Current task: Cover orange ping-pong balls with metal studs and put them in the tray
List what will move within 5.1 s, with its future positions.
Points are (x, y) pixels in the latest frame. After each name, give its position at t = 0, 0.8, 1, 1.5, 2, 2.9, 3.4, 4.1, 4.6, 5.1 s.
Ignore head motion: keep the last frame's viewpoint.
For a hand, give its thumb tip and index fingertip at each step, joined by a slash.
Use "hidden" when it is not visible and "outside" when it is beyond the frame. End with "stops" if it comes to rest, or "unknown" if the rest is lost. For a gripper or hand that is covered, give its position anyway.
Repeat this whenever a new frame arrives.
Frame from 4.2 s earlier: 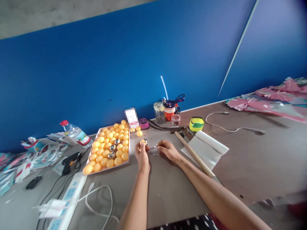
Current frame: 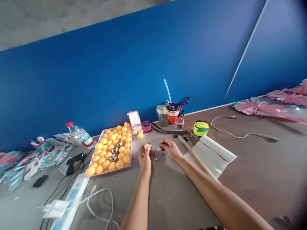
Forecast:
right hand: (160, 145)/(159, 145) (156, 149)/(157, 150) (156, 149)/(157, 150) (156, 150)/(158, 150) (156, 148)/(158, 150) (160, 153)/(158, 154) (158, 146)/(158, 147) (156, 149)/(157, 149) stops

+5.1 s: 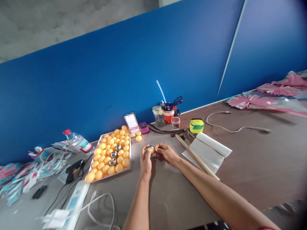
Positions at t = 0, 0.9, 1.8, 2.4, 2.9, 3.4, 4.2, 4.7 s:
small metal stud: (155, 160) hidden hidden hidden (155, 150) (156, 150) (154, 149) hidden
right hand: (154, 149)/(156, 150) (154, 150)/(157, 150) (156, 161)/(154, 162) (156, 159)/(155, 160) (155, 150)/(156, 151) (155, 147)/(157, 149) (154, 149)/(155, 150) (154, 150)/(155, 150)

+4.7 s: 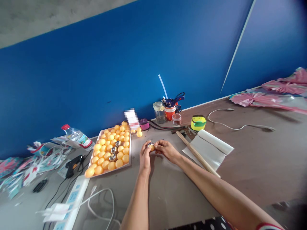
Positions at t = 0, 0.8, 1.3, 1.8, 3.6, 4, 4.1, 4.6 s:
orange ping-pong ball with metal studs: (151, 146) (152, 147) (150, 146) (141, 146) (145, 145) stops
left hand: (150, 147)/(150, 142) (151, 147)/(151, 142) (148, 145)/(148, 141) (140, 145)/(140, 143) (144, 144)/(143, 142) stops
right hand: (154, 146)/(155, 147) (155, 147)/(157, 147) (156, 143)/(157, 146) (154, 158)/(150, 151) (158, 154)/(155, 156) (161, 153)/(158, 154) (161, 153)/(158, 154) (161, 151)/(159, 152)

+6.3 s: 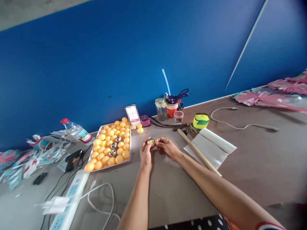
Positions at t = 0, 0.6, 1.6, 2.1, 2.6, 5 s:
right hand: (155, 143)/(156, 143) (156, 143)/(157, 143) (156, 144)/(158, 144) (163, 141)/(163, 134) (162, 142)/(160, 139) (164, 142)/(160, 142)

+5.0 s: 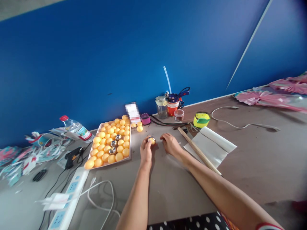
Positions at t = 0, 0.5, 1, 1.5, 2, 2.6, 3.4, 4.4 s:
right hand: (165, 141)/(160, 140) (158, 142)/(158, 138) (159, 142)/(159, 138) (159, 140)/(159, 135) (159, 139)/(160, 138) (157, 141)/(158, 141) stops

